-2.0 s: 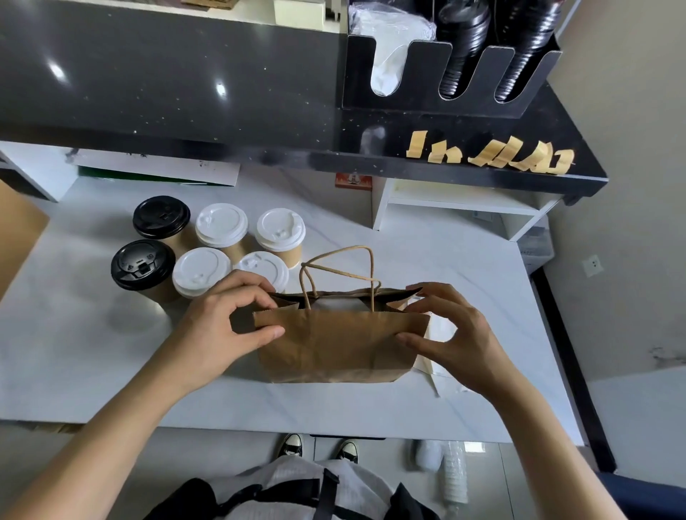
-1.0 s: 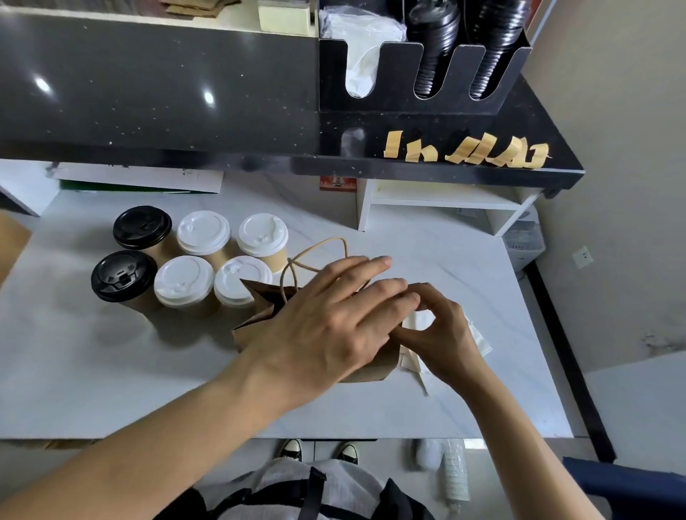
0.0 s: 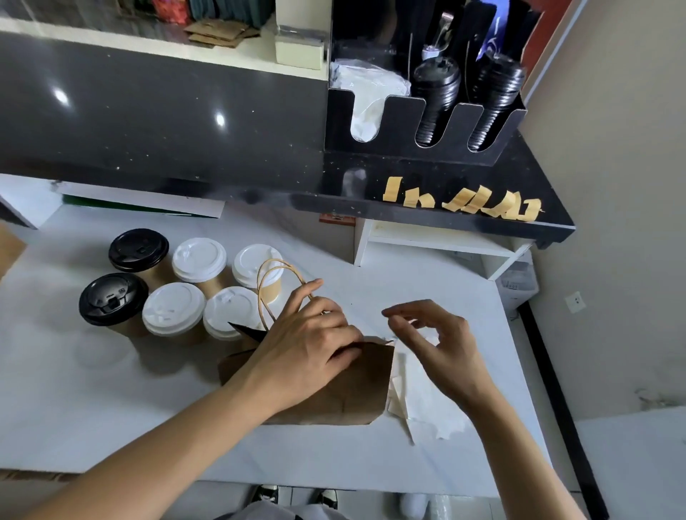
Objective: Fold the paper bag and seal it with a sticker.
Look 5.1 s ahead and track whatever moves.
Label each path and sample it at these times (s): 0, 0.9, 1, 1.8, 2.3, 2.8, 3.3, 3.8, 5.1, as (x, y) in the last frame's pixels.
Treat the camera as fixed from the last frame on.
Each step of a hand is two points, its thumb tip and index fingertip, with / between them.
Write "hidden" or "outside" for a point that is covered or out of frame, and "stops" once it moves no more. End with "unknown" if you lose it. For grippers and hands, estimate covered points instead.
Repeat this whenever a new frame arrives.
tan sticker: (392, 189) (388, 181) (391, 169) (375, 305) (374, 330) (372, 352) stops
left hand: (359, 345)/(359, 341) (360, 346)/(360, 343) (360, 346)/(360, 343) (357, 341)/(356, 340) (357, 342)/(353, 337) (359, 342)/(363, 336) (355, 344)/(360, 343) (360, 346)/(364, 343) (288, 343)/(280, 306)
right hand: (392, 319)/(387, 317) (388, 174)/(394, 175) (392, 162)/(397, 160) (381, 308)/(379, 312) (375, 337)/(379, 340) (380, 364)/(371, 345) (371, 336)/(375, 342) (369, 353)/(371, 349) (372, 358)/(374, 352)

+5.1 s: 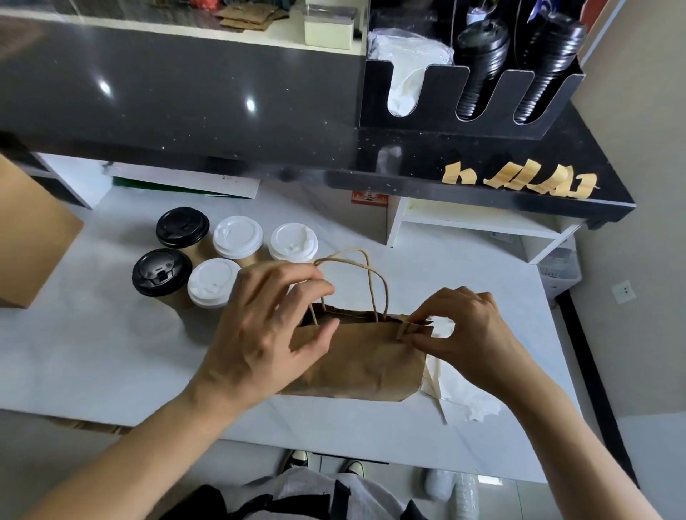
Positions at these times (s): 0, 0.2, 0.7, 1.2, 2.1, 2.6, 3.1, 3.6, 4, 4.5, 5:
tan sticker: (451, 173) (451, 173) (451, 173) (451, 173) (450, 171) (451, 161) (401, 157) (280, 222) (291, 305) (300, 303) (303, 321)
left hand: (327, 314)/(320, 277) (290, 356)/(288, 280) (291, 331)/(297, 314) (309, 332)/(308, 318) (298, 329)/(308, 316) (294, 330)/(310, 314) (295, 328)/(295, 317) (294, 328)/(286, 322) (291, 328)/(285, 320) (293, 328)/(292, 310) (292, 323)/(307, 315)
right hand: (408, 334)/(411, 328) (410, 337)/(412, 329) (414, 340)/(415, 332) (418, 341)/(422, 330) (447, 175)/(451, 163) (461, 145)/(463, 145) (413, 153)/(419, 148) (304, 247)/(305, 250) (317, 340)/(310, 341) (324, 348)/(314, 347) (325, 344)/(316, 349)

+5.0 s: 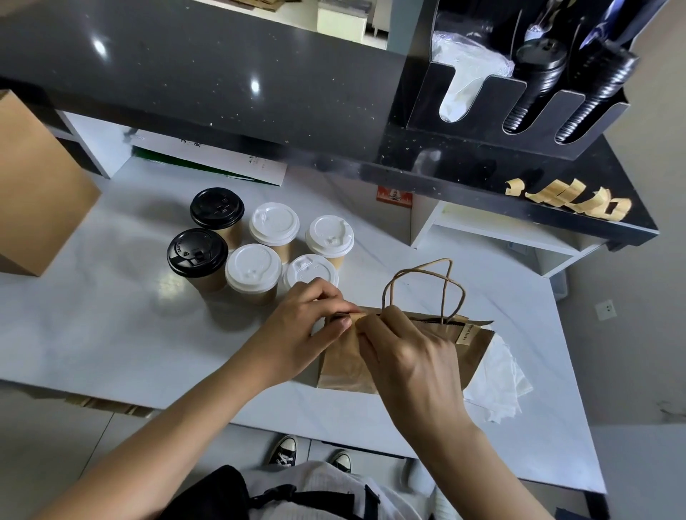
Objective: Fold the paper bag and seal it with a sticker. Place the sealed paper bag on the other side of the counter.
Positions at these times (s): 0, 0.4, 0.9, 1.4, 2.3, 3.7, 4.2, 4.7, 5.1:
brown paper bag: (399, 351) (401, 352) (404, 351) (405, 350) (408, 354) (362, 342) (33, 448) outside outside
tan sticker: (357, 316) (358, 321) (357, 324) (359, 324) outside stops
left hand: (349, 317)/(358, 310) (351, 316)/(359, 313) (348, 313)/(357, 308) (357, 314)/(355, 313) (359, 352)/(341, 292) (320, 420)/(260, 354) outside unknown
right hand: (380, 340)/(376, 345) (378, 341)/(367, 338) (357, 342)/(353, 338) (367, 357)/(355, 336) (469, 365)/(500, 329) (441, 382)/(430, 314) (158, 430)/(179, 305) outside outside

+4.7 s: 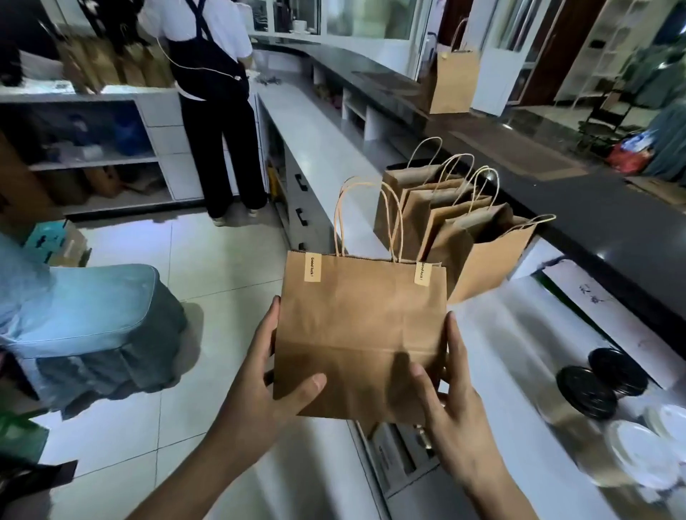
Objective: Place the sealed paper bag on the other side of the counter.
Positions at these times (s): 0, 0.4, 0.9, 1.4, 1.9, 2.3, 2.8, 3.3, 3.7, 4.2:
brown paper bag: (361, 336) (291, 291) (286, 213) (304, 149) (308, 99) (320, 76) (353, 60) (402, 65) (425, 67) (438, 73)
left hand: (323, 376)/(276, 298) (262, 337)/(220, 276) (269, 235)/(232, 198) (289, 166)/(260, 143) (296, 111)/(276, 87) (310, 91)/(297, 69) (344, 81)/(335, 58) (394, 91)/(392, 67) (421, 89)/(421, 67) (438, 103)/(438, 77)
right hand: (417, 369)/(455, 316) (338, 305)/(367, 262) (321, 213)/(339, 189) (330, 151)/(346, 132) (335, 95)/(346, 89) (348, 73)/(361, 72) (385, 64)/(393, 61) (437, 72)/(446, 68) (463, 76)/(471, 75) (474, 84)/(489, 82)

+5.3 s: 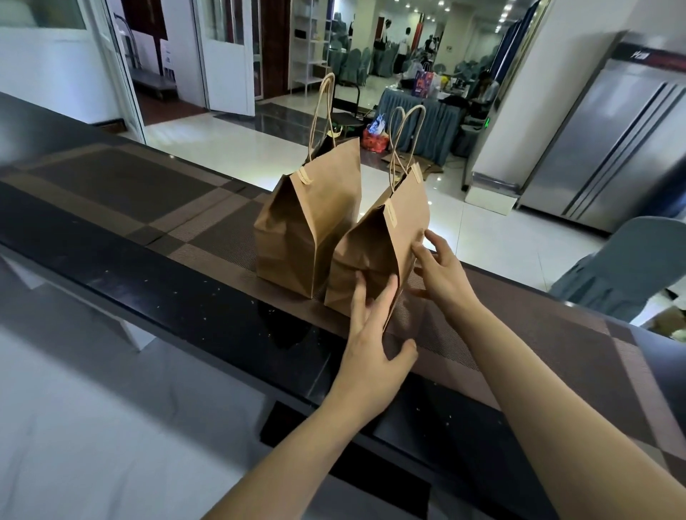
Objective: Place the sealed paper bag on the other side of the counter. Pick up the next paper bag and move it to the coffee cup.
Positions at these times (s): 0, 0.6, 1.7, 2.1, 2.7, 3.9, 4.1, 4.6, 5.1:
brown paper bag: (381, 252) (402, 286) (402, 286) (402, 286) (402, 286) hidden hidden hidden hidden
left hand: (412, 343)/(400, 275) (514, 414)/(520, 344) outside outside outside unknown
right hand: (418, 241)/(427, 230) (543, 273)/(548, 254) outside outside outside unknown

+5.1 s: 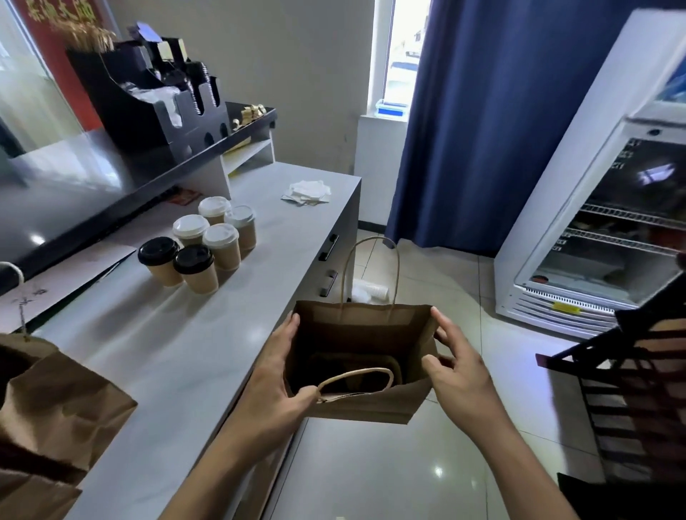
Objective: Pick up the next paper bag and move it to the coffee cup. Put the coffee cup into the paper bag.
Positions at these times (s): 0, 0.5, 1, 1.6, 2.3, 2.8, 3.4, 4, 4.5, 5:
brown paper bag: (361, 361) (355, 273) (345, 223) (299, 216) (264, 208) (268, 207) (269, 207) (266, 210) (267, 207) (268, 200)
paper coffee cup with white lid: (242, 226) (242, 226) (242, 226) (242, 226) (242, 226) (242, 226) (242, 226) (238, 218) (253, 185) (245, 132)
left hand: (311, 385)/(300, 312) (321, 293)/(306, 240) (325, 250)/(297, 210) (292, 240)/(248, 216) (258, 233)/(219, 205) (249, 233)/(244, 217) (265, 230)/(239, 210) (269, 232)/(237, 212) (269, 229)/(237, 209) (280, 218)/(225, 204)
right hand: (427, 354)/(434, 305) (402, 262)/(403, 226) (373, 214)/(365, 184) (314, 199)/(298, 177) (282, 195)/(260, 176) (280, 190)/(261, 180) (252, 194)/(243, 189) (259, 212)/(234, 199) (258, 188)/(250, 171) (262, 114)/(241, 109)

